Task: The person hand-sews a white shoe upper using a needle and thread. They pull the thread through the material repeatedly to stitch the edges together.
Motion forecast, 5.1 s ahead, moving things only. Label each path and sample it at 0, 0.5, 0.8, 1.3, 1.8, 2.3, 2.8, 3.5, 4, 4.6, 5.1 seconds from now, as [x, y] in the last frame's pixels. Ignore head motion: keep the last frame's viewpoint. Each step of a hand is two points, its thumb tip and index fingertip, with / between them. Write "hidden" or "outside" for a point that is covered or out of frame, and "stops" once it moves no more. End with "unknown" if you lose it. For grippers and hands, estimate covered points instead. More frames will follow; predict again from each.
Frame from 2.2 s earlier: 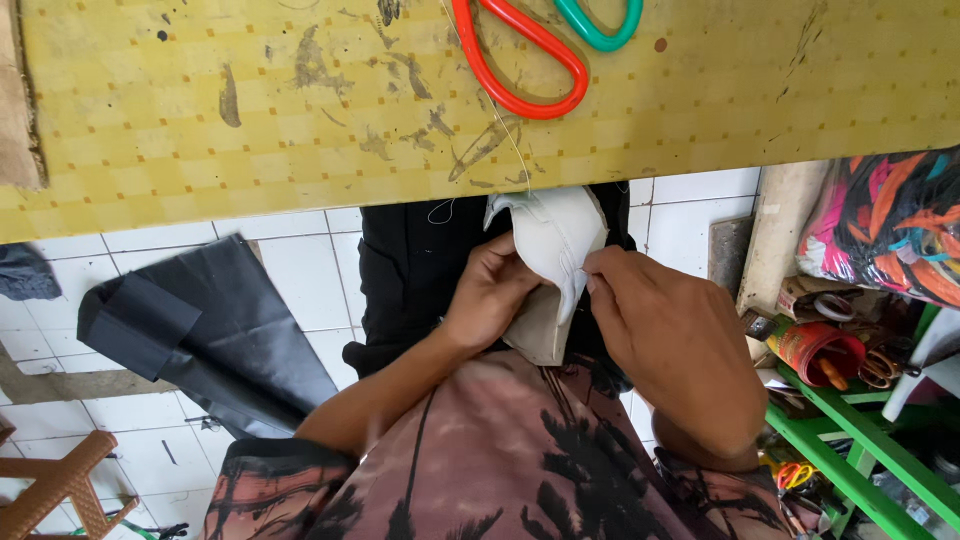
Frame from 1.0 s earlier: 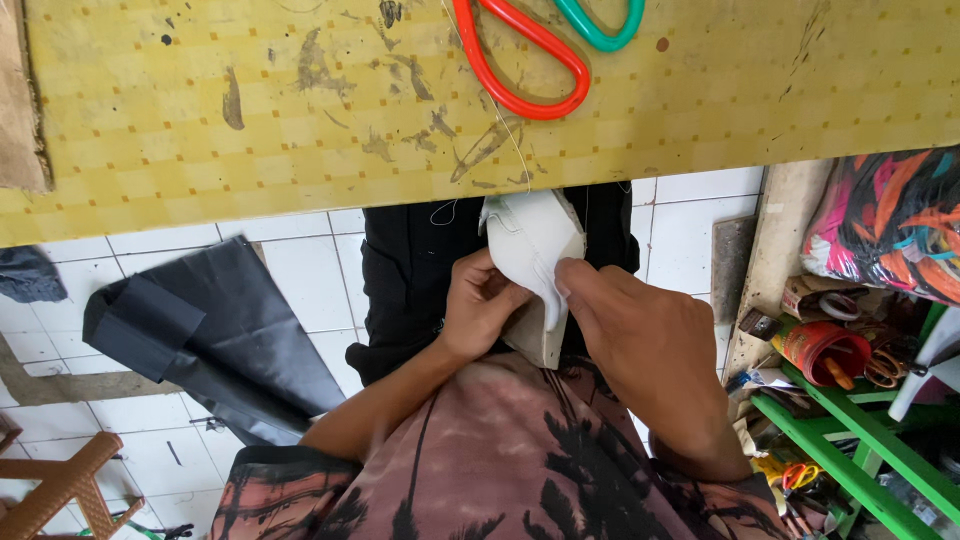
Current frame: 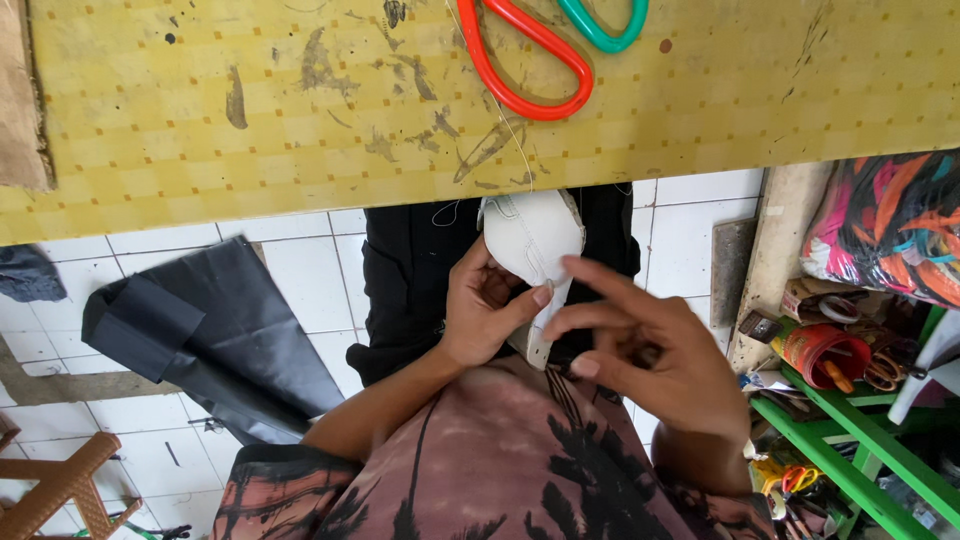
white thread: [525, 159] [575, 250] [590, 241] [598, 201] [523, 159] [586, 236] [571, 232] [567, 243] [566, 238] [583, 220] [583, 220]
left hand: [548, 290]/[532, 241] [550, 290]/[540, 254] [548, 293]/[539, 260] [451, 258]/[442, 295] [511, 283]/[514, 268] [511, 286]/[516, 263] [518, 283]/[524, 251] [522, 286]/[526, 263] [515, 289]/[514, 273] [542, 298]/[532, 260] [545, 291]/[534, 258]
right hand: [571, 361]/[564, 261] [570, 268]/[567, 251] [613, 255]/[599, 258] [688, 243]/[670, 209] [566, 260]/[558, 259] [605, 254]/[600, 251] [568, 266]/[568, 264] [564, 310]/[561, 310] [560, 308]/[557, 309] [628, 265]/[609, 230] [566, 296]/[551, 276]

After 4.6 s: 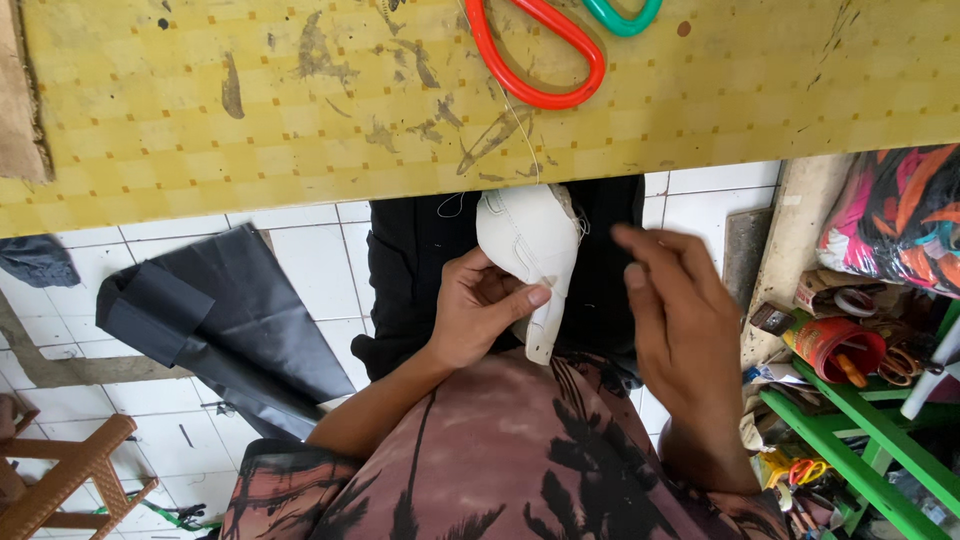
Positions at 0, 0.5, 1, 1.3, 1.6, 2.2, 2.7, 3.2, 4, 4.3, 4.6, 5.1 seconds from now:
white shoe upper: [533, 253] [536, 253] [537, 252] [538, 251] [540, 251] [542, 250] [546, 248] [550, 247] [561, 249] [564, 248] [556, 251] [551, 250]
white thread: [582, 224] [582, 224] [582, 224] [582, 224] [582, 224] [582, 224] [582, 224] [582, 224] [582, 224] [512, 147] stops
sewing awl needle: hidden [556, 277] [558, 273] [559, 272] [560, 271] [562, 269] [568, 267] [572, 265] [622, 290] [627, 289] hidden hidden
left hand: [548, 294]/[538, 254] [551, 287]/[540, 253] [558, 285]/[545, 250] [557, 284]/[545, 251] [559, 283]/[546, 249] [561, 283]/[547, 248] [569, 280]/[556, 242] [565, 271]/[555, 244] [554, 273]/[568, 254] [518, 252]/[533, 251] [548, 248]/[552, 243] [551, 264]/[555, 252]
right hand: [638, 263]/[619, 226] [573, 294]/[557, 274] [582, 286]/[560, 267] [581, 285]/[556, 266] [583, 283]/[560, 270] [587, 281]/[566, 269] [595, 278]/[572, 269] [587, 270]/[569, 268] [598, 261]/[596, 262] [599, 267]/[599, 262] [597, 272]/[596, 268] [580, 258]/[584, 267]

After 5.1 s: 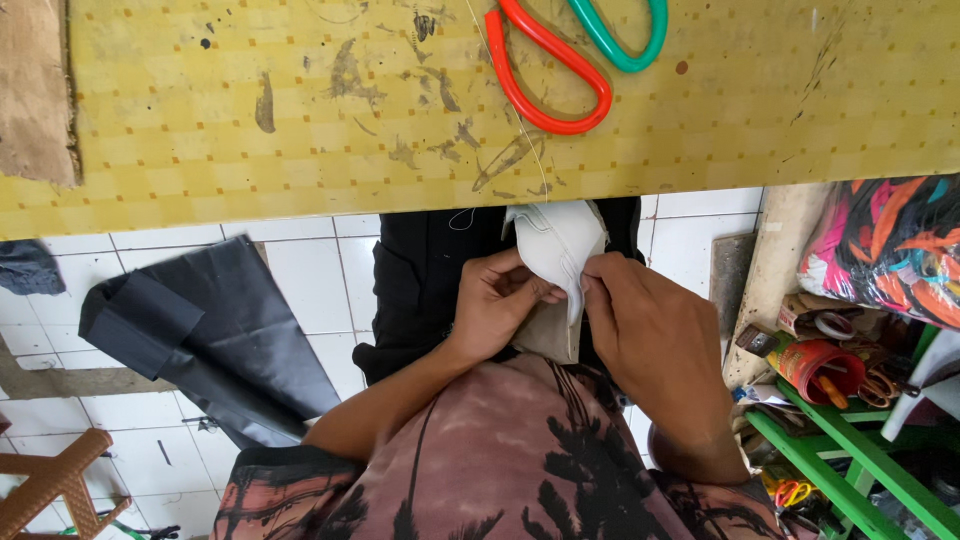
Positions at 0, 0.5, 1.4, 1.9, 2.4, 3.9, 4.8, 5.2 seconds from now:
white shoe upper: [558, 264] [543, 265] stops
white thread: [537, 162] [541, 163] [537, 167] [600, 258] [620, 259] [533, 168] [598, 228] [598, 228]
left hand: [556, 278]/[560, 266] [522, 290]/[530, 240] [553, 293]/[544, 263] [557, 294]/[553, 268] [532, 292]/[534, 274] [534, 282]/[537, 271] [551, 301]/[539, 261] [551, 294]/[539, 258]
right hand: [588, 271]/[590, 280] [575, 277]/[554, 279] [598, 343]/[581, 300] [585, 272]/[580, 283] [724, 251]/[726, 246] [580, 284]/[572, 289] [642, 270]/[625, 241] [581, 306]/[561, 284]

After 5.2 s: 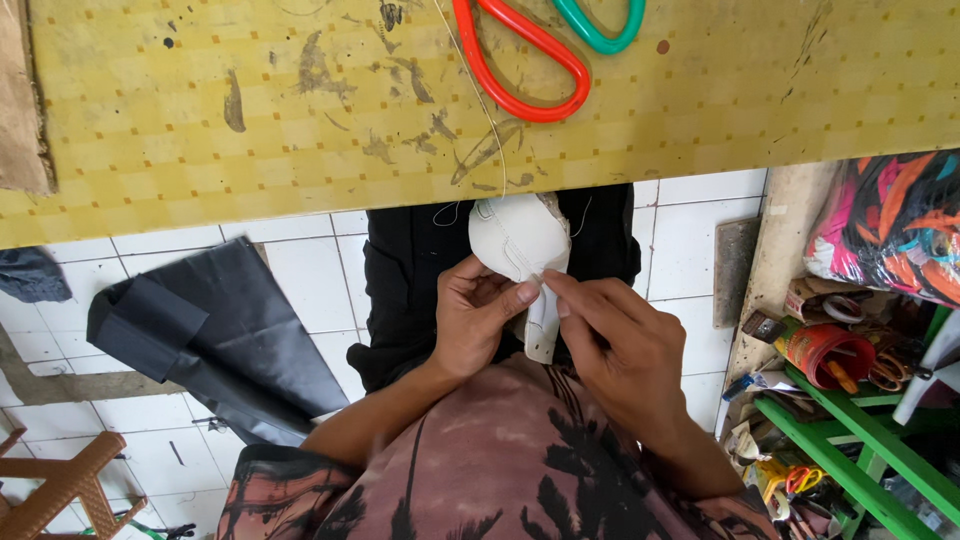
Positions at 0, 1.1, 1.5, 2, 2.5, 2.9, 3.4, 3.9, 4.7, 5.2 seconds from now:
white shoe upper: [523, 258] [528, 256] [530, 255] [532, 254] [545, 256] [544, 254] [535, 255] [529, 255] stops
white thread: [583, 219] [583, 219] [583, 219] [583, 219] [488, 159] stops
left hand: [538, 287]/[526, 251] [546, 287]/[530, 251] [554, 284]/[539, 249] [550, 279]/[539, 249] [532, 283]/[529, 284] [506, 254]/[518, 245] [532, 266]/[535, 260] [535, 268]/[542, 274] [512, 255]/[509, 242] [524, 269]/[529, 262]
right hand: [566, 298]/[544, 277] [568, 284]/[548, 273] [571, 280]/[554, 278] [557, 265]/[557, 280] [578, 264]/[577, 274] [586, 270]/[590, 280] [569, 265]/[576, 283] [560, 267]/[561, 278] [554, 271]/[554, 275] [552, 268]/[549, 276]

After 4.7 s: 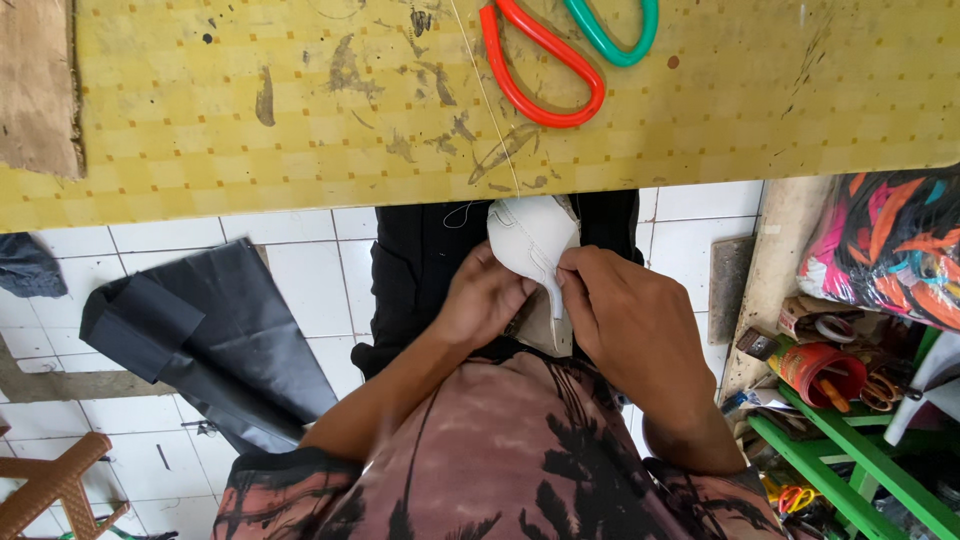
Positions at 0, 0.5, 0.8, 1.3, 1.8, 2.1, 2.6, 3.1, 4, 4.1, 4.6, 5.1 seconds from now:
white thread: [510, 162] [509, 162] [510, 162] [513, 163] [512, 163] [581, 230] [581, 244] [586, 261] [575, 229] [577, 229] [604, 249] [614, 199]
left hand: [520, 257]/[518, 245] [533, 270]/[537, 264] [523, 277]/[522, 264] [541, 294]/[528, 257] [543, 291]/[537, 266] [549, 285]/[541, 262] [542, 292]/[538, 263] [524, 294]/[520, 272] [532, 297]/[495, 302] [536, 298]/[494, 303] [466, 257]/[462, 287] [513, 285]/[522, 254]
right hand: [565, 269]/[565, 274] [564, 266]/[560, 274] [559, 275]/[549, 276] [571, 294]/[560, 302] [576, 335]/[568, 289] [575, 268]/[562, 258] [638, 232]/[644, 237] [595, 265]/[589, 256] [565, 262]/[564, 261] [564, 262]/[563, 267] [683, 240]/[682, 239] [565, 270]/[558, 251]

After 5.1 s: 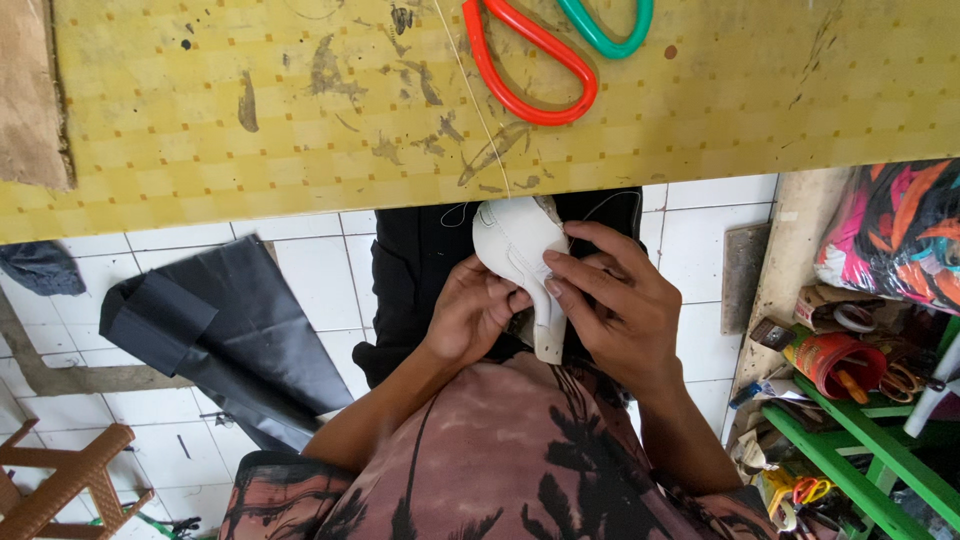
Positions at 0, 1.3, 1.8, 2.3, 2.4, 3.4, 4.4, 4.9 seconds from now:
white thread: [605, 201] [609, 224] [610, 221] [594, 258] stops
left hand: [508, 286]/[517, 255] [511, 297]/[514, 277] [515, 300]/[518, 275] [528, 308]/[523, 279] [531, 307]/[525, 279] [535, 305]/[528, 276] [540, 301]/[525, 269] [541, 301]/[526, 269]
right hand: [558, 273]/[549, 254] [552, 308]/[548, 316] [550, 308]/[545, 317] [564, 282]/[564, 283] [581, 260]/[586, 264] [560, 320]/[546, 294] [553, 300]/[537, 293] [557, 299]/[540, 290]

